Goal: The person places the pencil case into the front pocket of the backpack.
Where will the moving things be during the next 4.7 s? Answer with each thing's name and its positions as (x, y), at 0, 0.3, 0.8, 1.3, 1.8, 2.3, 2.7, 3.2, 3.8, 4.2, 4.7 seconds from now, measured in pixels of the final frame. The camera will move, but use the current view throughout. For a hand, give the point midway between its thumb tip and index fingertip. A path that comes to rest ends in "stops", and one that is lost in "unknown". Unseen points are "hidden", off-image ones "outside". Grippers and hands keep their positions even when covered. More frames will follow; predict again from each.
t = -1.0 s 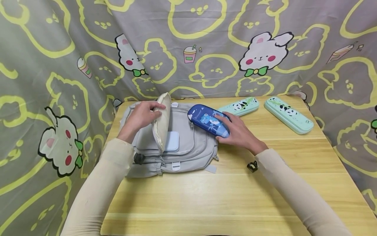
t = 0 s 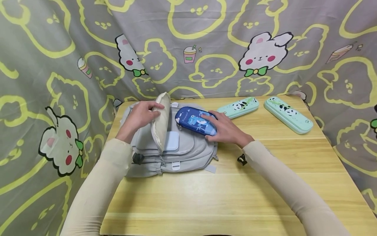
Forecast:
dark blue pencil case: (197, 121) (194, 121) (191, 121) (187, 122) (184, 121) (184, 121) (185, 121) (188, 121) (187, 121) (182, 120) (179, 119)
right hand: (204, 127) (201, 127) (198, 126) (193, 126) (192, 124) (191, 125) (192, 125) (202, 123) (202, 123) (195, 122) (190, 122)

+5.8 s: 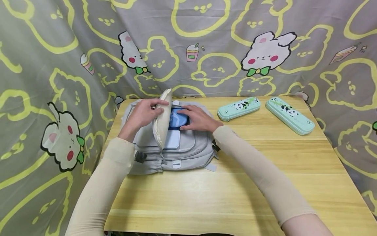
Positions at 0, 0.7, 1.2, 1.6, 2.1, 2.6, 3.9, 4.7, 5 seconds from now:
right hand: (178, 120) (178, 120) (182, 119) (181, 118) (185, 120) (195, 122) (231, 122) (246, 121) (250, 121)

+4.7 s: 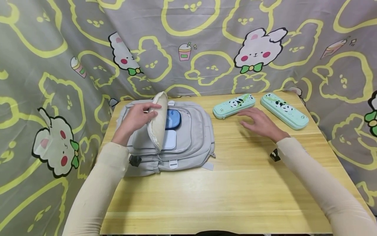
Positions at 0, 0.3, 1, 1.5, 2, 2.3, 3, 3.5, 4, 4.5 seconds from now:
right hand: (241, 119) (245, 118) (253, 117) (265, 116) (276, 115) (282, 115) (290, 115) stops

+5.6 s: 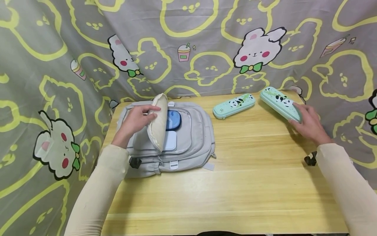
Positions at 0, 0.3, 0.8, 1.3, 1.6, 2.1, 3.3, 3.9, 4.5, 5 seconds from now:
mint green panda pencil case: (283, 106) (278, 104) (267, 102) (258, 103) (255, 105) (248, 107) (235, 111) (228, 113) (221, 116) (216, 118)
right hand: (294, 110) (290, 109) (280, 108) (270, 108) (267, 109) (261, 111) (247, 115) (240, 116) (233, 119) (228, 120)

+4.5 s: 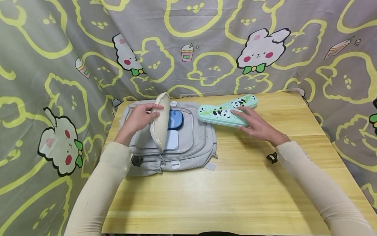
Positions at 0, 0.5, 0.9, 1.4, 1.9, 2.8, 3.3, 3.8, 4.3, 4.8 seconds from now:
mint green panda pencil case: (224, 116) (218, 118) (214, 120) (209, 122) (203, 125) (195, 131) (194, 132) (190, 133) (188, 133) (183, 133)
right hand: (235, 119) (230, 121) (225, 123) (221, 124) (215, 127) (207, 133) (205, 134) (202, 135) (199, 135) (194, 135)

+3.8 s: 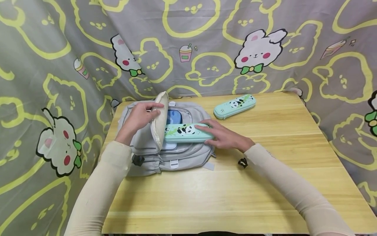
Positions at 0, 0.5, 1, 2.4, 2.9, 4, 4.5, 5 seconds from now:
mint green panda pencil case: (188, 133) (187, 133) (182, 133) (176, 134) (176, 133) (176, 134) (174, 133) (173, 134)
right hand: (200, 134) (198, 135) (193, 135) (184, 136) (189, 136) (192, 135) (188, 134) (184, 134)

